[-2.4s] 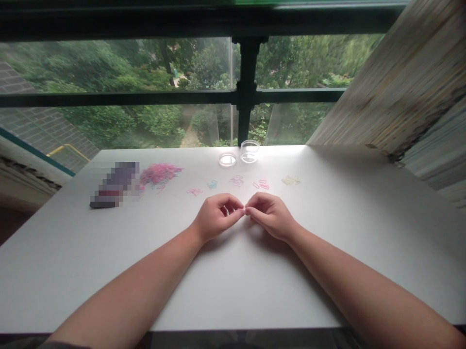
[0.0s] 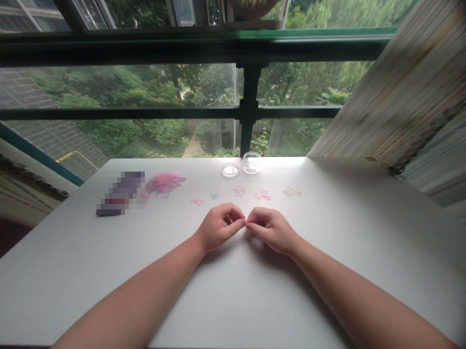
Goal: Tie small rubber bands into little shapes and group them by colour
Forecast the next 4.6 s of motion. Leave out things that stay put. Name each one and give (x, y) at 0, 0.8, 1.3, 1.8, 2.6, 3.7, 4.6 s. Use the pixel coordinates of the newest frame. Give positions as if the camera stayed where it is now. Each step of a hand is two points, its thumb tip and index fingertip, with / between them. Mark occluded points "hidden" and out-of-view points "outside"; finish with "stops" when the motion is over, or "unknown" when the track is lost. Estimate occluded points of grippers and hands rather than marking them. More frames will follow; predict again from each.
small pink rubber band: (246, 222) (248, 222) (248, 224) (247, 222) (247, 221) (195, 196) hidden
left hand: (247, 222)/(243, 222) (250, 225)/(248, 222) (248, 225)/(248, 226) (246, 225)/(245, 226) (245, 222)/(246, 223) (192, 197)/(196, 194) (128, 207)/(135, 199)

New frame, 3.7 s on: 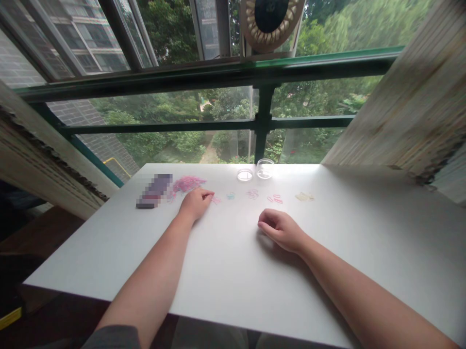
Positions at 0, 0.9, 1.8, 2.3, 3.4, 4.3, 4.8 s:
left hand: (211, 196)/(214, 195) (160, 202)/(164, 196) (173, 203)/(175, 200) (176, 197)/(178, 194) (178, 196)/(179, 197) (177, 193)/(175, 196) (179, 196)/(180, 195)

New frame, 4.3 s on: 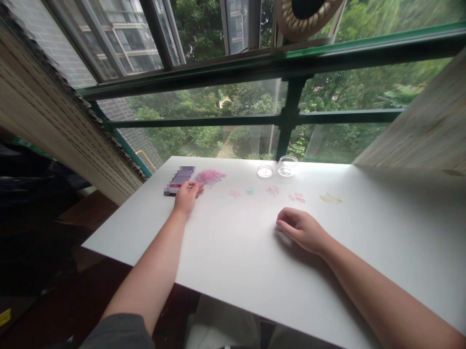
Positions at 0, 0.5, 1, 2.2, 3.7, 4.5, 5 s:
small yellow rubber band: (199, 185) (202, 186) (277, 214) (278, 216) (280, 213) stops
left hand: (200, 184)/(197, 186) (202, 186)/(202, 186) (277, 215)/(276, 215) (278, 213)/(275, 215) (280, 213)/(278, 212) stops
right hand: (279, 224)/(282, 228) (278, 223)/(281, 228) (278, 222)/(279, 224) (279, 220)/(283, 221) (282, 217)/(284, 219) (286, 216)/(285, 216) (286, 216)/(286, 217)

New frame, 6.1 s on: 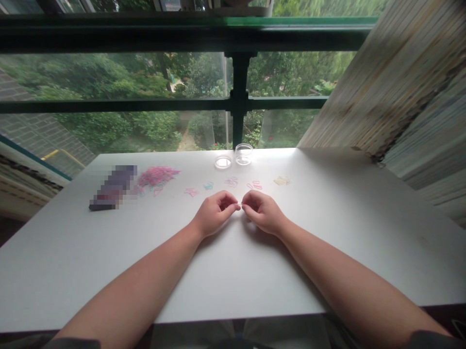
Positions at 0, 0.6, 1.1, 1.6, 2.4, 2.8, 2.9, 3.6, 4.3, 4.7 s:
small yellow rubber band: (240, 207) (241, 206) (241, 207) (241, 206) (241, 206) (265, 187) (285, 178) (287, 178) (288, 181) hidden
left hand: (239, 207)/(237, 206) (238, 207)/(237, 207) (240, 209)/(237, 209) (240, 209)/(238, 209) (239, 207)/(237, 207) (237, 207)/(236, 206) (237, 207)/(236, 207) (237, 207)/(235, 206) (237, 207)/(235, 207) (221, 202)/(222, 201)
right hand: (245, 208)/(244, 208) (245, 207)/(245, 209) (246, 205)/(245, 210) (245, 205)/(245, 210) (246, 208)/(247, 209) (270, 189)/(267, 190) (287, 179)/(284, 180) (290, 179)/(287, 179) (296, 173)/(290, 175) (248, 214)/(258, 219)

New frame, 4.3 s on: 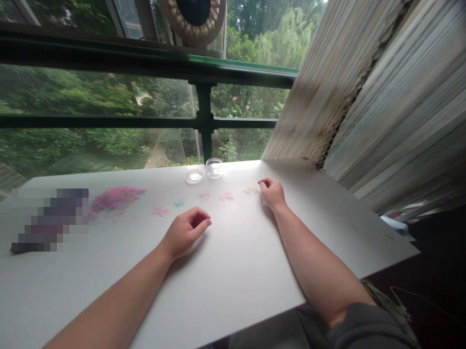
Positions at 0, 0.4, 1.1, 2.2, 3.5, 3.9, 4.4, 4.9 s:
small yellow rubber band: hidden hidden hidden hidden (112, 211) (136, 209) (209, 227) (210, 229)
left hand: (209, 222)/(208, 222) (193, 219)/(194, 218) (122, 219)/(122, 211) (120, 217)/(121, 218) (112, 215)/(113, 214) (137, 209)/(138, 208) (207, 228)/(209, 228) (206, 230)/(209, 230)
right hand: (261, 183)/(257, 185) (220, 227)/(231, 230) (221, 224)/(229, 229) (220, 225)/(227, 229) (221, 226)/(227, 230) (219, 227)/(223, 230) (214, 227)/(211, 219) (213, 230)/(212, 230)

